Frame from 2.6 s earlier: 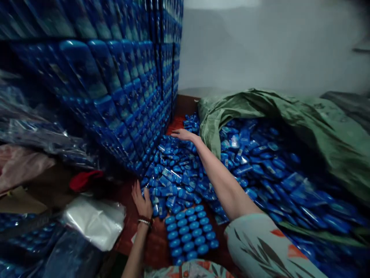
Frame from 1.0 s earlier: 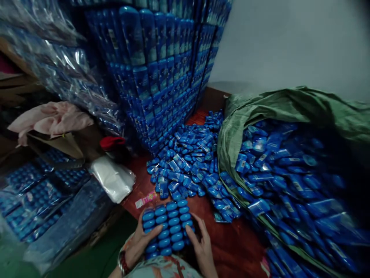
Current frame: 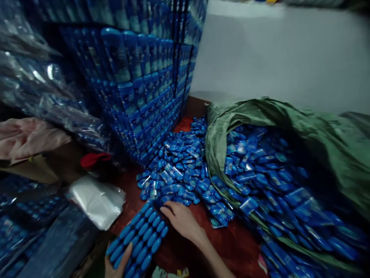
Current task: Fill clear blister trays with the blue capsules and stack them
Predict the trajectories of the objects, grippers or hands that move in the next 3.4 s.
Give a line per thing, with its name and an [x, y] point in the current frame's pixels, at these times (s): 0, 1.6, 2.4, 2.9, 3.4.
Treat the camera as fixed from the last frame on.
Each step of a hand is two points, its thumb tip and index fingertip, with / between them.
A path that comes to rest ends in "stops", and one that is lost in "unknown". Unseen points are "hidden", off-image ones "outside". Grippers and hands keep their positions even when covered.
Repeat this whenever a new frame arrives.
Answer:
blister tray filled with blue capsules: [138, 241] [135, 218] [139, 216] [145, 195] [145, 188]
left hand: [129, 241]/[116, 236] [141, 240]/[125, 220] [131, 244]/[140, 218] [132, 212]/[142, 194] [135, 205]/[143, 186]
right hand: [162, 206]/[161, 206] [132, 183]/[122, 179] [149, 180]/[144, 180] [165, 190]/[164, 185] [168, 195]/[164, 186]

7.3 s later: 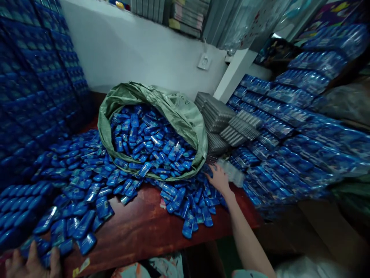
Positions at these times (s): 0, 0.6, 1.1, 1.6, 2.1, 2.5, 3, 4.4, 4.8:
clear blister tray: [223, 169] [223, 171] [133, 217] [134, 226] [132, 229] stops
blue capsule: hidden hidden hidden hidden [162, 193] [146, 199] [151, 204] [150, 208] [147, 210]
blue capsule: hidden hidden hidden hidden hidden hidden [127, 180] [119, 202] [128, 206]
right hand: [208, 170]/[210, 165] [227, 173]/[228, 174] [162, 219]/[157, 221] [169, 202]/[165, 195] [168, 194]/[164, 187] [150, 198]/[149, 194] [150, 208]/[150, 200] [150, 213]/[150, 208] unknown

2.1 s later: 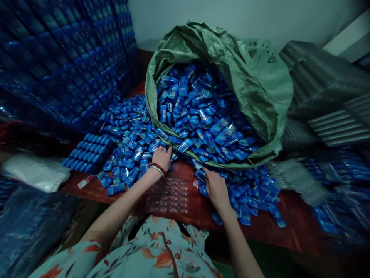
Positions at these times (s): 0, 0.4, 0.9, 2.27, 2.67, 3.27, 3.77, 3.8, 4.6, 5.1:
blue capsule: [201, 176] [185, 177] [188, 182] [186, 185] [183, 186] [179, 187] [176, 182] [175, 182] [177, 186] [177, 186]
blue capsule: hidden hidden [167, 153] [159, 171] [166, 177] [165, 181] [168, 182] stops
blue capsule: hidden hidden hidden [169, 168] [169, 168] [169, 168] [169, 168] [169, 168] [165, 166] [162, 165]
blue capsule: hidden hidden [180, 167] [180, 167] [180, 167] [180, 167] [180, 167] [180, 167] [178, 166] [196, 185]
left hand: [169, 157]/[171, 148] [174, 159]/[172, 155] [169, 160]/[170, 150] [163, 177]/[164, 171] [160, 185]/[168, 180] [162, 189]/[169, 183] [166, 187]/[171, 182] [167, 187]/[171, 182] [171, 169]/[174, 164] [163, 167]/[164, 162]
right hand: [207, 178]/[203, 169] [188, 177]/[187, 172] [187, 186]/[186, 177] [185, 190]/[185, 184] unknown

